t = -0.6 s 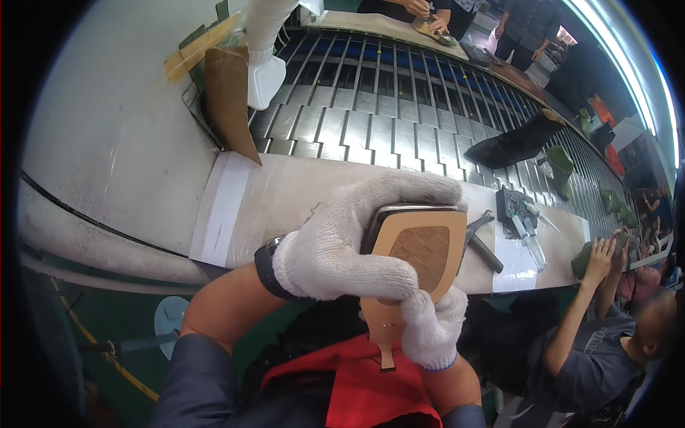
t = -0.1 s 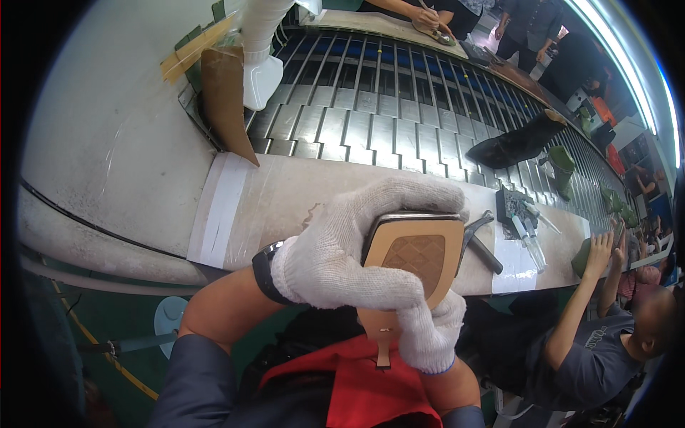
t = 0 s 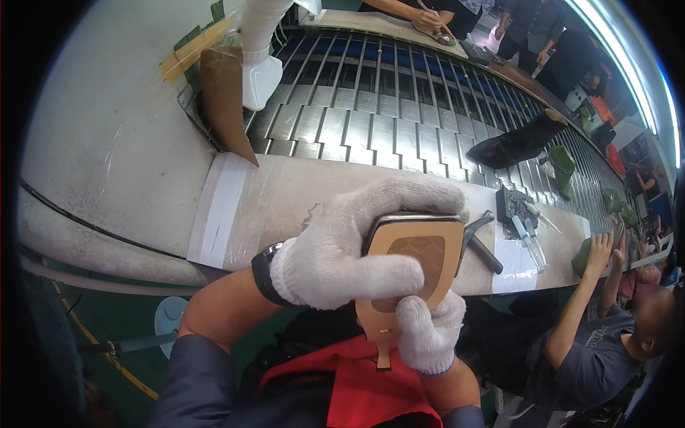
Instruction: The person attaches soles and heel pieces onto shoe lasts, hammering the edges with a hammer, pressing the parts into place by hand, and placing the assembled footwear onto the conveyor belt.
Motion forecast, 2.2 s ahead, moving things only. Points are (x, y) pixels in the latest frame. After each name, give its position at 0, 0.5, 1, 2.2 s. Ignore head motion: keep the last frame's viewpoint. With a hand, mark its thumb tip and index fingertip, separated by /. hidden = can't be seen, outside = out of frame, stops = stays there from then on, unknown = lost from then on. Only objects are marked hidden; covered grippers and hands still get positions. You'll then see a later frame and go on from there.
shoe on last with tan sole: (410, 275) (416, 274) (429, 241) (347, 285)
left hand: (421, 279)/(443, 192) (415, 290)/(448, 192) (412, 135)/(461, 160) (329, 247)/(333, 231)
right hand: (399, 292)/(378, 285) (407, 289)/(383, 283) (442, 251)/(408, 240) (344, 311)/(344, 311)

